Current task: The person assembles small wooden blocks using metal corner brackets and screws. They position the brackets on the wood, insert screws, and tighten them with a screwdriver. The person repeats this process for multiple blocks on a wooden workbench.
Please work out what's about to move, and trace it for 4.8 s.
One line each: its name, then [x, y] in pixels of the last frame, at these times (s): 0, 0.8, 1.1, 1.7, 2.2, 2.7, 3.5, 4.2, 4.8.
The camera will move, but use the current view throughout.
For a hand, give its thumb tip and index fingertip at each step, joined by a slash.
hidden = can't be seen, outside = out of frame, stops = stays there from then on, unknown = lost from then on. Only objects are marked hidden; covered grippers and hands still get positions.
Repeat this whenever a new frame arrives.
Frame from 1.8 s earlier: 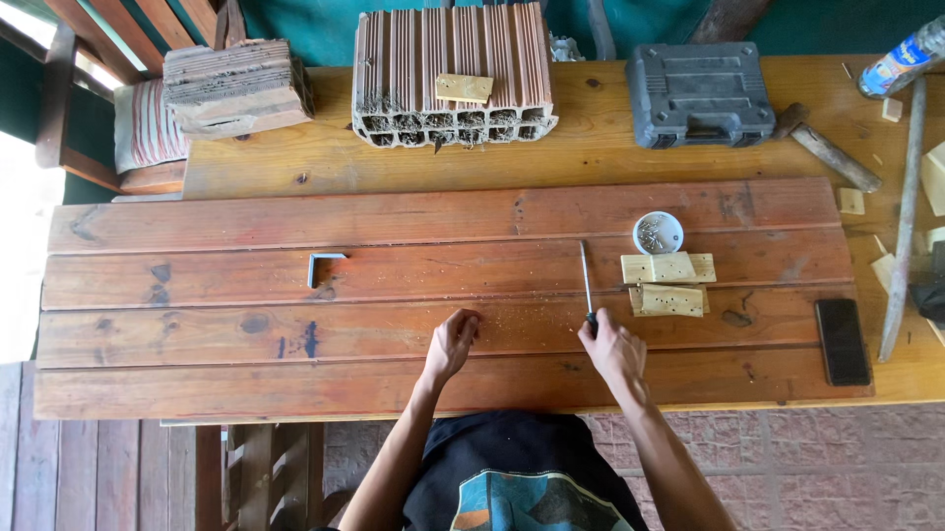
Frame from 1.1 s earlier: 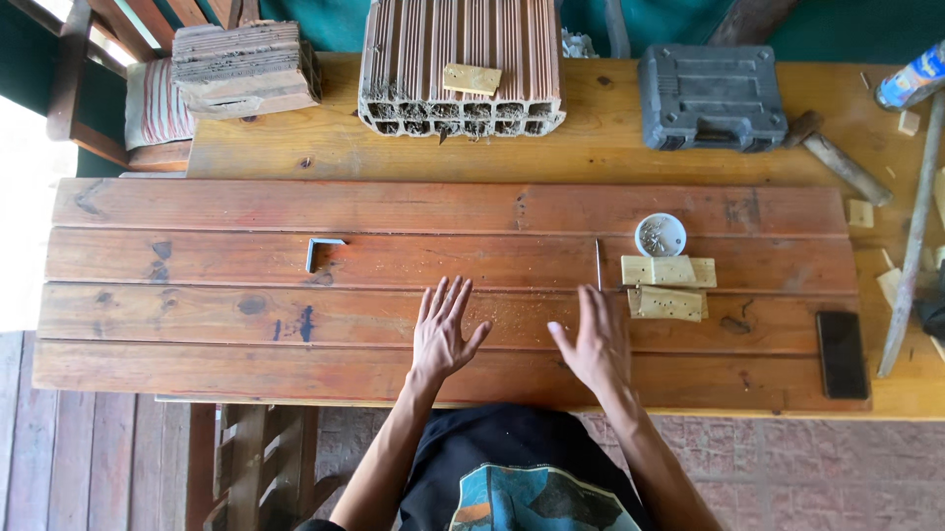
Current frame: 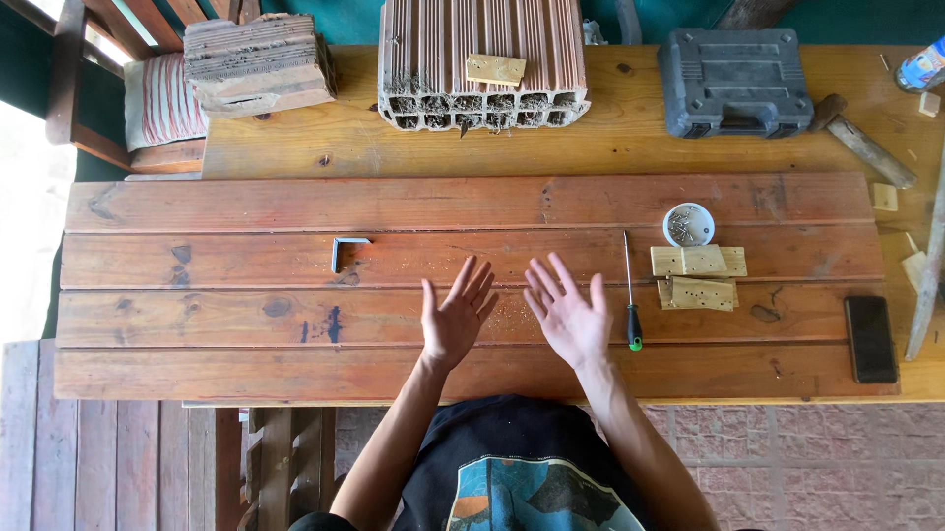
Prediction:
small wooden block with many holes: [701, 294] [701, 294] [701, 294] [701, 294] [701, 294] [701, 294] [706, 294] [684, 297] [525, 322]
left hand: [427, 288]/[467, 263] [415, 282]/[471, 255] [520, 327]/[506, 276] [520, 324]/[503, 276] [505, 328]/[507, 324] [541, 336]/[545, 328] [657, 310]/[658, 292] [643, 325]/[632, 271] [498, 340]/[491, 305]
right hand: [599, 275]/[554, 255] [609, 279]/[562, 255] [532, 295]/[541, 269] [517, 317]/[530, 275] [523, 335]/[521, 328] [564, 331]/[561, 327] [707, 314]/[710, 276] [668, 315]/[671, 281] [531, 335]/[527, 304]

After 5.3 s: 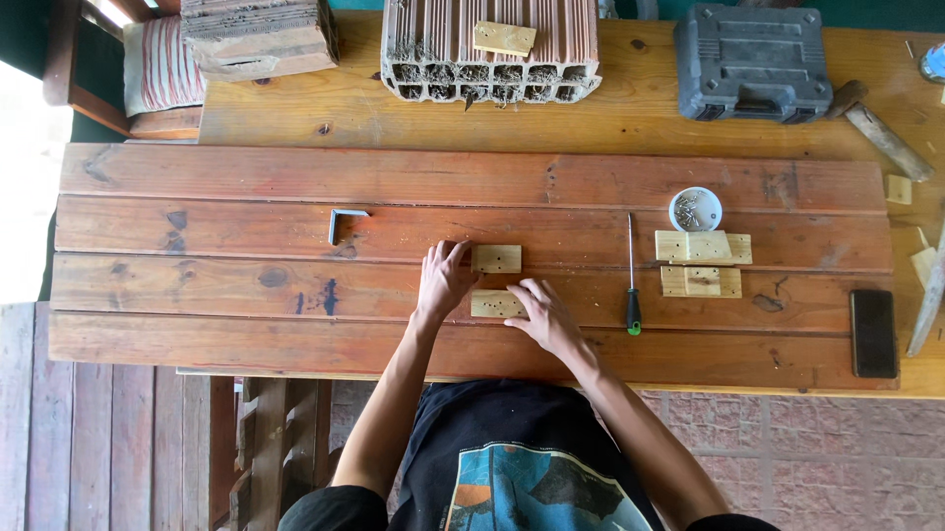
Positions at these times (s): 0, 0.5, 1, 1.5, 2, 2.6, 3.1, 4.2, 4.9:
small wooden block with many holes: [496, 304] [462, 298] [462, 298] [462, 298] [462, 298] [498, 294] stops
metal corner bracket: [340, 217] [340, 217] [339, 219] [344, 226] [470, 271] [510, 307] stops
left hand: [478, 278]/[470, 244] [410, 271]/[398, 260] [337, 246]/[325, 253] [335, 249]/[333, 255] [454, 277]/[454, 280] [495, 318]/[495, 304] [494, 316]/[497, 303] [500, 313]/[499, 297] [647, 266]/[644, 260]
right hand: [507, 320]/[507, 288] [455, 285]/[464, 269] [374, 224]/[380, 215] [376, 227]/[378, 225] [489, 271]/[484, 259] [524, 310]/[522, 297] [523, 316]/[523, 301] [530, 320]/[533, 292] [668, 249]/[668, 242]

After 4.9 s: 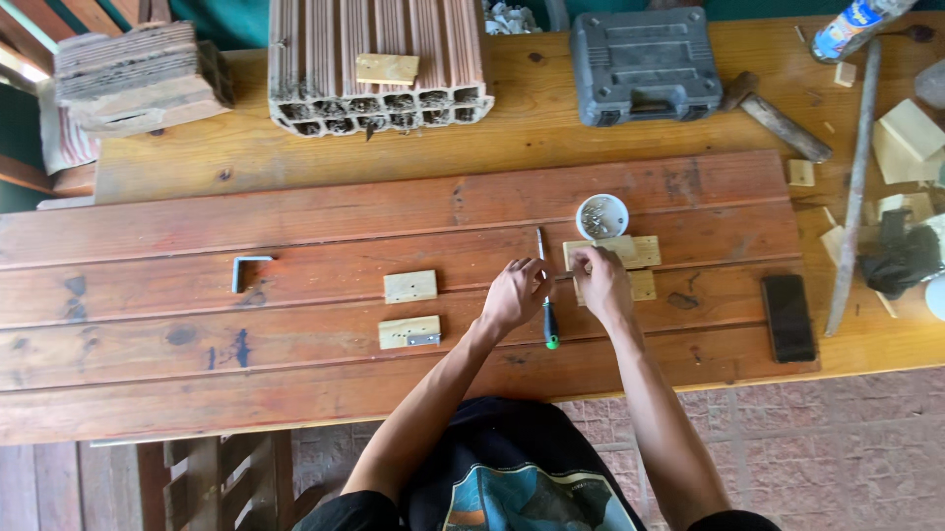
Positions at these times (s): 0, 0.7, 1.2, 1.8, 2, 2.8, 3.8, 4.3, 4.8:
screwdriver with black and green handle: [548, 302] [548, 302] [548, 302] [548, 302] [548, 302] [541, 294] [399, 349] stops
left hand: [551, 282]/[548, 276] [551, 262]/[551, 257] [529, 270]/[530, 255] [412, 328]/[407, 321] [396, 342]/[393, 334] [409, 348]/[405, 342] stops
right hand: [572, 262]/[570, 255] [584, 226]/[588, 222] [541, 259]/[546, 256] [408, 320]/[419, 316] [418, 331]/[425, 328] [532, 329]/[552, 319] [410, 354]/[406, 340] [407, 352]/[405, 341] [403, 358]/[400, 348]

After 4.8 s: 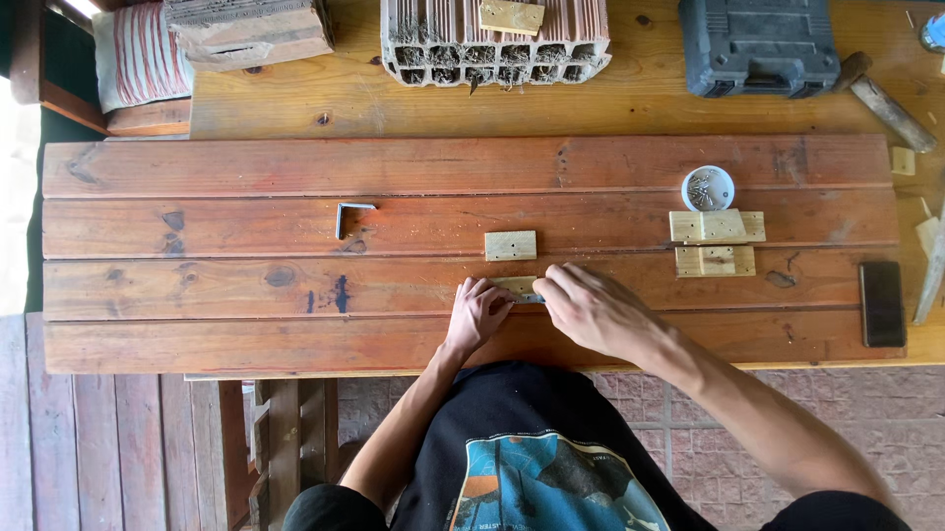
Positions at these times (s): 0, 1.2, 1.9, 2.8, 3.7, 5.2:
screwdriver with black and green handle: [533, 296] [540, 296] [539, 297] [524, 297] [534, 289] [534, 270]
left hand: [511, 308]/[508, 300] [509, 308]/[507, 300] [510, 308]/[507, 299] [508, 310]/[502, 286] [513, 301]/[514, 265] [521, 300]/[513, 266]
right hand: [551, 303]/[545, 294] [554, 299]/[552, 291] [555, 306]/[545, 286] [548, 300]/[529, 289] [550, 294]/[539, 281] [550, 264]/[538, 244]

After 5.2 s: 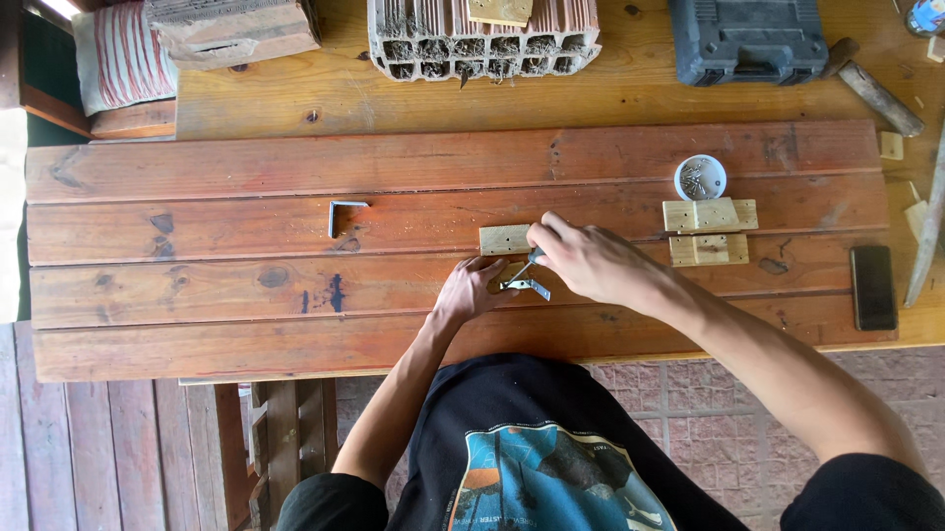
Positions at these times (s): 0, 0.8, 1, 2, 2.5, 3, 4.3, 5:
screwdriver with black and green handle: [529, 263] [529, 260] [532, 255] [527, 266] [529, 272] [538, 265] [602, 230] [601, 233]
small wooden block with many holes: [508, 277] [507, 275] [507, 274] [505, 275] [506, 277] [505, 277] [477, 286] [477, 286]
left hand: [517, 293]/[508, 260] [515, 293]/[508, 260] [517, 293]/[509, 260] [514, 300]/[510, 258] [515, 297]/[511, 260] [514, 297]/[509, 260] [565, 259]/[567, 243] [650, 203]/[646, 205]
right hand: [545, 256]/[533, 237] [540, 259]/[531, 247] [527, 248]/[548, 235] [544, 263]/[532, 247] [544, 271]/[537, 260] [531, 278]/[551, 253] [609, 256]/[627, 245] [672, 182]/[676, 176]

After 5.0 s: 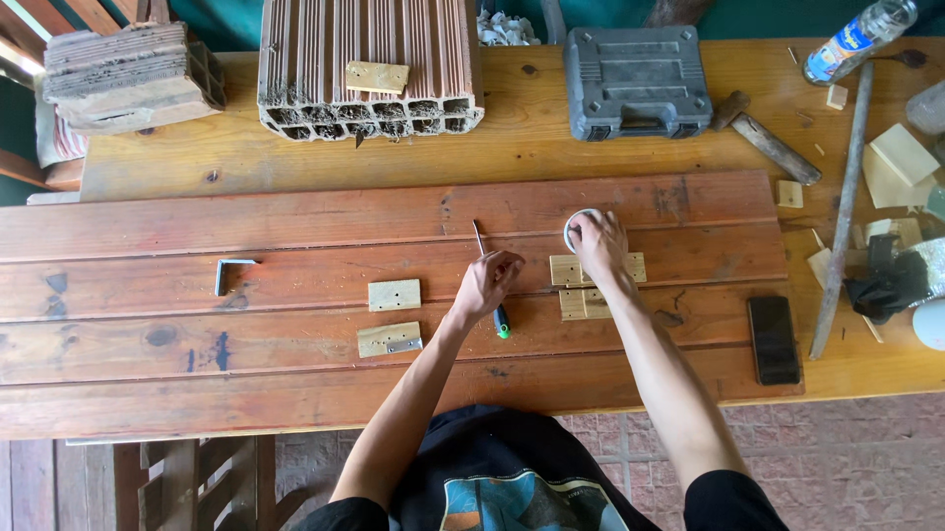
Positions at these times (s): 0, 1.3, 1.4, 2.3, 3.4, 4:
screwdriver with black and green handle: [493, 295] [493, 295] [493, 295] [493, 295] [484, 274] [440, 332]
small wooden block with many holes: [388, 339] [382, 328] [385, 331] [429, 335] [434, 331] [436, 331]
left hand: [521, 262]/[523, 262] [408, 346]/[408, 342] [404, 347]/[405, 344] [403, 359]/[398, 338] [412, 351]/[405, 344] [413, 350]/[409, 342]
right hand: [572, 234]/[574, 228] [419, 339]/[418, 330] [416, 344]/[416, 334] [417, 345]/[419, 341] [470, 302]/[492, 293] [474, 343]/[465, 333]

